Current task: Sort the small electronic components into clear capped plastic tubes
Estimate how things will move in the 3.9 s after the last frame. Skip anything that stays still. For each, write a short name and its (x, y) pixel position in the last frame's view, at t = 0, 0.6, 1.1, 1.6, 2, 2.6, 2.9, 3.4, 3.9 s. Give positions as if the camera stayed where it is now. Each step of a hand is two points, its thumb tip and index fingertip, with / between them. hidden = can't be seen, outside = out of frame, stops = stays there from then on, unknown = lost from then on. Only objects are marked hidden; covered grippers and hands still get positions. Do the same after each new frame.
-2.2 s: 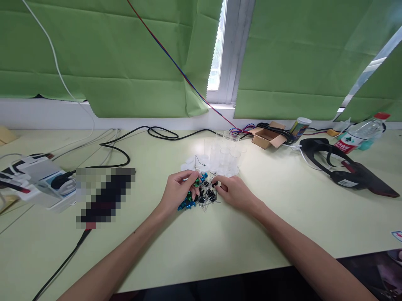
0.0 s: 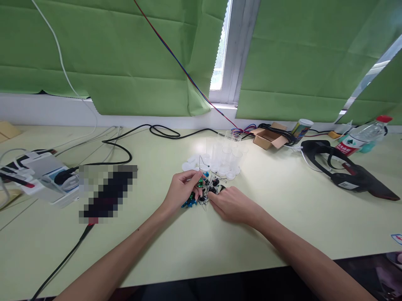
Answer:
bunch of green capacitors with wire leads: (200, 182) (203, 183) (206, 184) (207, 186) (208, 187) (207, 186) (207, 188) stops
left hand: (204, 172)/(205, 180) (207, 173)/(209, 182) (208, 175)/(211, 185) (213, 178)/(212, 185) (211, 179)/(217, 184) (210, 178)/(211, 183) (210, 177)/(210, 185) (211, 178)/(212, 187) (213, 178)/(214, 187)
right hand: (214, 201)/(217, 205) (215, 184)/(219, 193) (216, 183)/(221, 191) (217, 181)/(222, 188) (217, 181)/(219, 189) stops

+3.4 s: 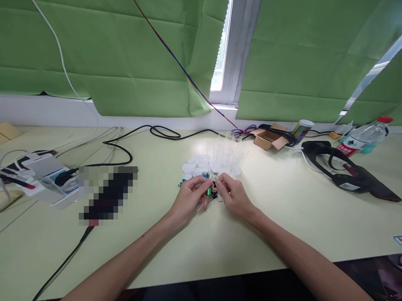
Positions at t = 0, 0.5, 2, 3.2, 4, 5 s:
bunch of green capacitors with wire leads: (209, 191) (211, 191) (211, 197) (211, 195) (197, 181) (199, 183)
left hand: (212, 179)/(213, 188) (214, 179)/(215, 189) (217, 184)/(210, 196) (215, 184)/(212, 193) (201, 171)/(201, 180) (204, 172)/(204, 182)
right hand: (217, 182)/(220, 191) (217, 181)/(219, 191) (213, 190)/(221, 198) (214, 187)/(220, 196) (213, 191)/(211, 195) (208, 198)/(208, 201)

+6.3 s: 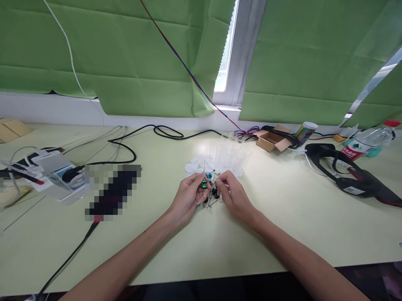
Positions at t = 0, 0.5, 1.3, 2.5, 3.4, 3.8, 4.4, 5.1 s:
bunch of green capacitors with wire leads: (204, 184) (208, 189) (214, 195) (214, 196) (213, 194) stops
left hand: (208, 172)/(208, 181) (213, 176)/(212, 189) (218, 182)/(218, 195) (219, 181)/(219, 196) (218, 181)/(217, 194) (218, 182)/(217, 194) (218, 181)/(215, 195) (214, 178)/(213, 194)
right hand: (219, 182)/(220, 188) (224, 179)/(221, 184) (230, 177)/(226, 182) (229, 176)/(226, 182) (225, 181)/(222, 185) (225, 187)/(219, 191) (222, 191)/(215, 196) (221, 192)/(214, 197)

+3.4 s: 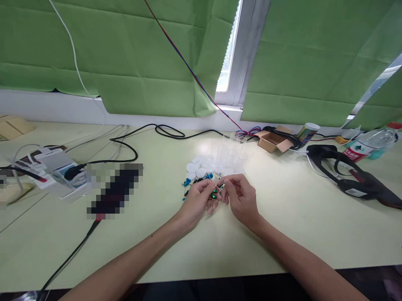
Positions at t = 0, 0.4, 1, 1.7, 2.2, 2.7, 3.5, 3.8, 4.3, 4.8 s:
bunch of green capacitors with wire leads: (214, 194) (214, 194) (213, 194) (211, 194) (211, 193) (208, 184) (210, 179) stops
left hand: (220, 181)/(218, 194) (220, 181)/(219, 194) (219, 180)/(216, 195) (215, 178)/(214, 194) (215, 177)/(214, 191) (211, 174)/(212, 183) (217, 181)/(215, 177) (216, 181)/(215, 177) (215, 181)/(216, 175) (216, 181)/(216, 179)
right hand: (227, 181)/(223, 185) (227, 187)/(220, 191) (224, 191)/(217, 195) (223, 192)/(215, 197) (224, 188)/(218, 194) (226, 183)/(222, 188) (231, 179)/(228, 184) (230, 178)/(228, 183) (229, 178)/(228, 183) (229, 177)/(227, 179)

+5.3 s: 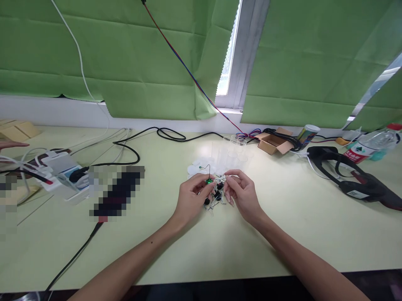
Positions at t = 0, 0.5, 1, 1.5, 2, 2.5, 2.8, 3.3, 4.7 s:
right hand: (227, 177)/(226, 177) (227, 176)/(224, 177) (227, 177)/(225, 180) (229, 174)/(228, 181) (225, 180)/(223, 174) (226, 178)/(224, 181) (224, 178)/(224, 185) (225, 177)/(223, 177) (224, 178)/(223, 175)

